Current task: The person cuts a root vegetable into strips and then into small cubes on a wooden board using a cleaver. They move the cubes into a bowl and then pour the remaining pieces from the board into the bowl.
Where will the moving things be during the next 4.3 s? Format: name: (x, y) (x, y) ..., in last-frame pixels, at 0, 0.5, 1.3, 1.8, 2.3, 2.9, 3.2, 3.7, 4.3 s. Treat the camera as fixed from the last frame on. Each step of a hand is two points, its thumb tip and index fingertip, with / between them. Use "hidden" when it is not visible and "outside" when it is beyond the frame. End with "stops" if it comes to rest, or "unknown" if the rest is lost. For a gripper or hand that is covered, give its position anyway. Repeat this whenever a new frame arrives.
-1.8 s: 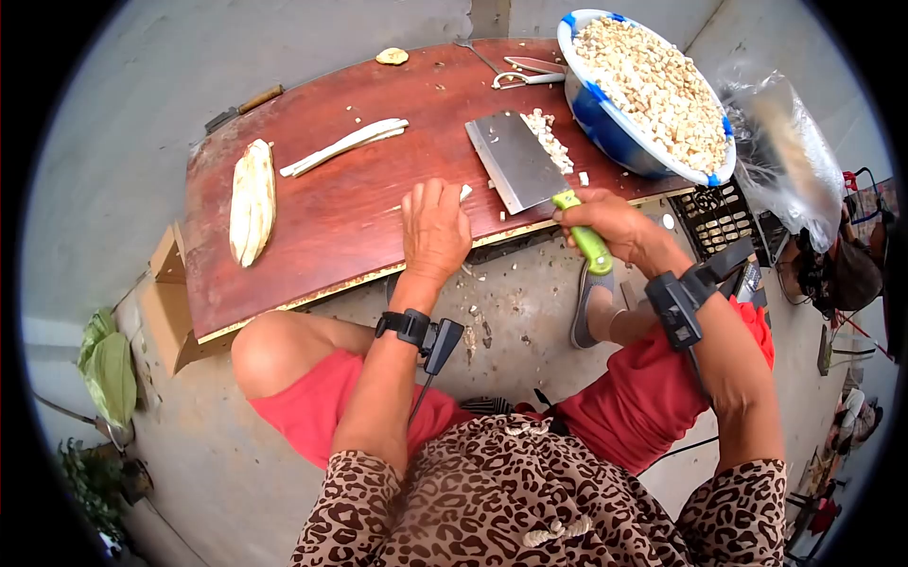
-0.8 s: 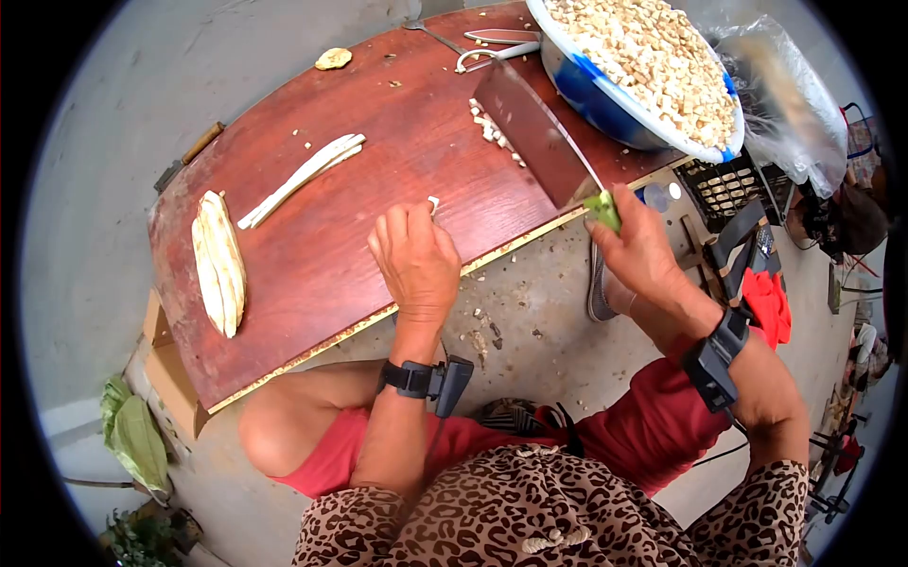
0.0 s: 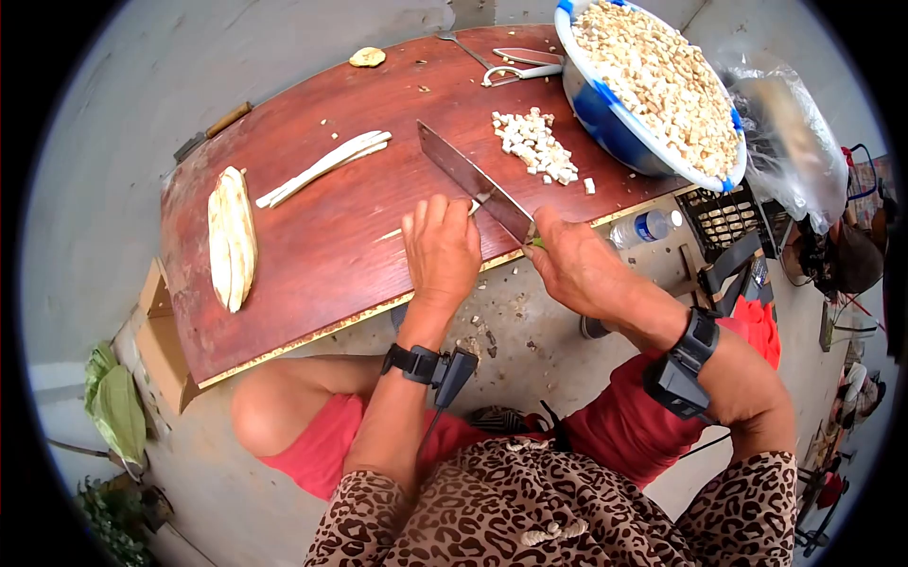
right hand: (535, 252)/(550, 239) (527, 258)/(544, 244) (524, 248)/(542, 236) (525, 250)/(535, 242) (530, 257)/(546, 246) (527, 249)/(544, 242) (518, 256)/(534, 247) stops

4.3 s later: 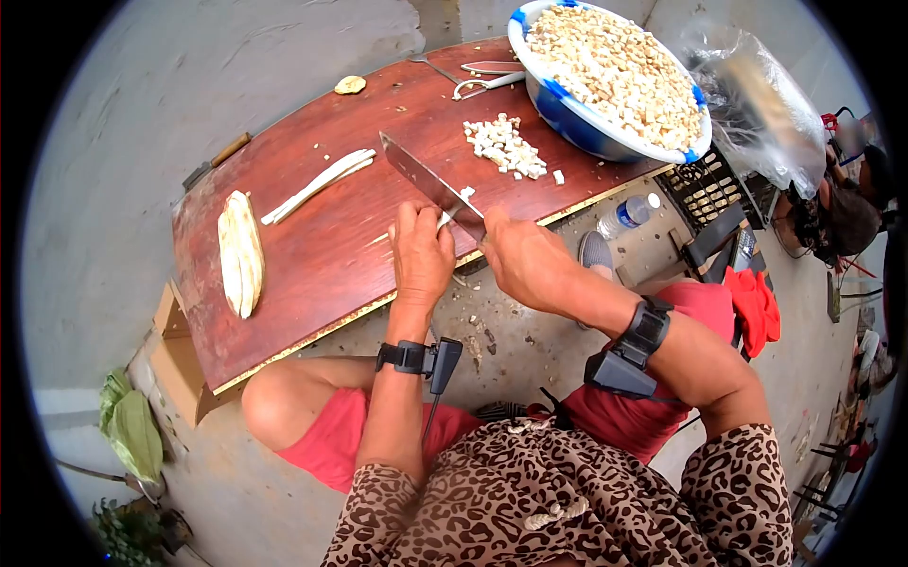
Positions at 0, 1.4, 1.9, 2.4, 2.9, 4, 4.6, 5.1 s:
cleaver with green handle: (433, 187) (445, 183) (434, 191) (434, 182) (440, 188) (442, 200) (467, 178) (465, 177)
long white vegetable strip: (318, 186) (318, 186) (318, 186) (318, 186) (318, 186) (318, 186) (344, 191) (396, 226)
long curved white vegetable strip: (315, 183) (315, 183) (315, 183) (315, 183) (315, 183) (315, 183) (337, 186) (388, 221)
left hand: (442, 227)/(440, 213) (441, 230)/(439, 218) (447, 226)/(445, 217) (445, 227)/(442, 217) (444, 229)/(443, 223) (375, 186)/(374, 176) (346, 198)/(335, 186) (403, 234)/(389, 218)
right hand: (490, 247)/(505, 237) (496, 240)/(507, 234) (501, 251)/(499, 238) (489, 243)/(503, 233) (499, 249)/(500, 237) (494, 259)/(508, 246) (515, 233)/(528, 224) (523, 232)/(521, 220)

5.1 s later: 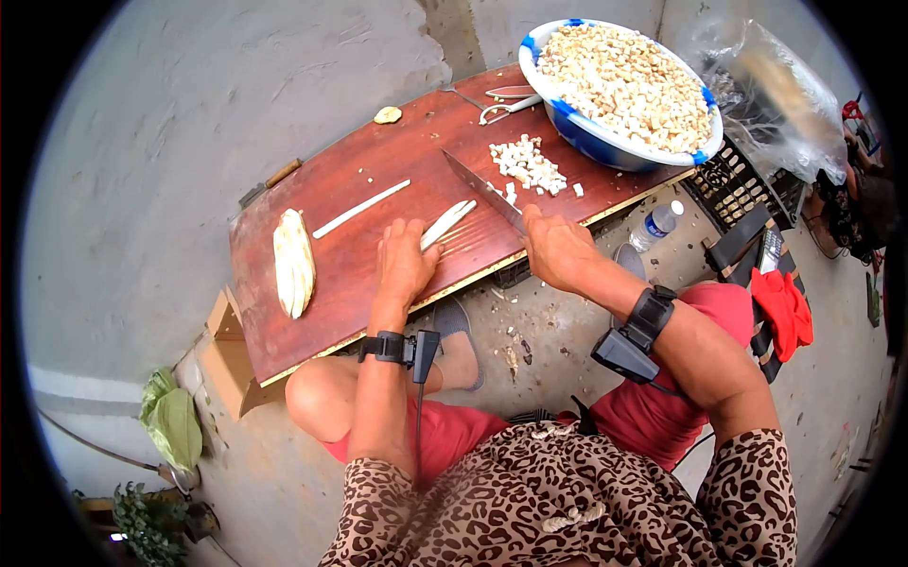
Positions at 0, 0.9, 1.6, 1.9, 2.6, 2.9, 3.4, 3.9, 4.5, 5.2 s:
long white vegetable strip: (430, 238) (430, 233) (436, 232) (468, 250) (458, 246) (457, 250) (456, 251) stops
long curved white vegetable strip: (424, 235) (419, 223) (408, 223) stops
left hand: (436, 245)/(423, 232) (417, 228)/(409, 217) (446, 228)/(436, 226) (484, 241)/(480, 232) (479, 228)/(483, 217) (482, 231)/(490, 221) (480, 231)/(489, 218) (479, 231)/(486, 220) stops
right hand: (539, 240)/(538, 229) (539, 243)/(535, 233) (539, 245)/(534, 234) (543, 240)/(542, 229) (537, 231)/(547, 226) (529, 231)/(543, 225) (536, 237)/(544, 230) (532, 241)/(537, 233) (521, 243)/(534, 237) (514, 245)/(526, 236)

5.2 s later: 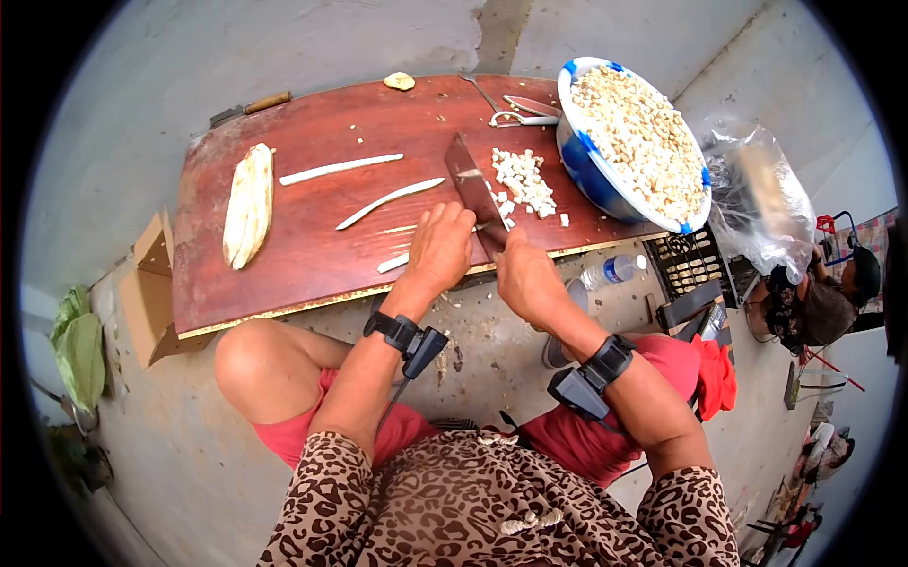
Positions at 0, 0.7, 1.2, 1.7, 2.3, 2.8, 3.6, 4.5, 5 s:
left hand: (465, 235)/(471, 226) (296, 403)/(290, 392) (277, 440)/(275, 436) (219, 309)/(216, 304) (241, 359)/(244, 347) (289, 391)/(288, 365) (260, 336)/(262, 332) (427, 210)/(421, 194) (452, 243)/(444, 226)
right hand: (500, 256)/(513, 251) (506, 240)/(518, 233) (505, 239)/(519, 231) (505, 241)/(518, 232) (508, 246)/(520, 236) (507, 243)/(519, 233) (506, 239)/(515, 226) (516, 259)/(534, 258) (515, 267)/(527, 258)

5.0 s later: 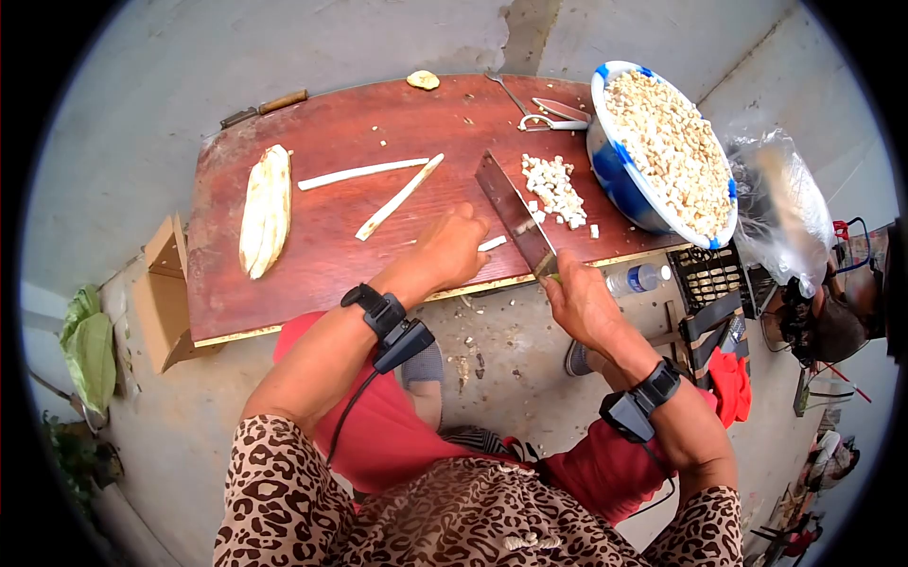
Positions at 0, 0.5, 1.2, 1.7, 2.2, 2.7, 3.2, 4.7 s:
cleaver with green handle: (515, 213) (531, 204) (509, 204) (509, 199) (501, 206) (497, 208) (508, 196) (493, 200)
left hand: (483, 255)/(475, 237) (483, 240)/(484, 229) (493, 241)/(499, 225) (490, 243)/(494, 227) (488, 243)/(495, 227) (486, 242)/(488, 230) stops
right hand: (549, 281)/(561, 273) (560, 266)/(574, 259) (541, 271)/(556, 263) (535, 265)/(549, 261) (530, 269)/(544, 263) (527, 271)/(542, 265) (536, 262)/(550, 257) (524, 267)/(540, 261)

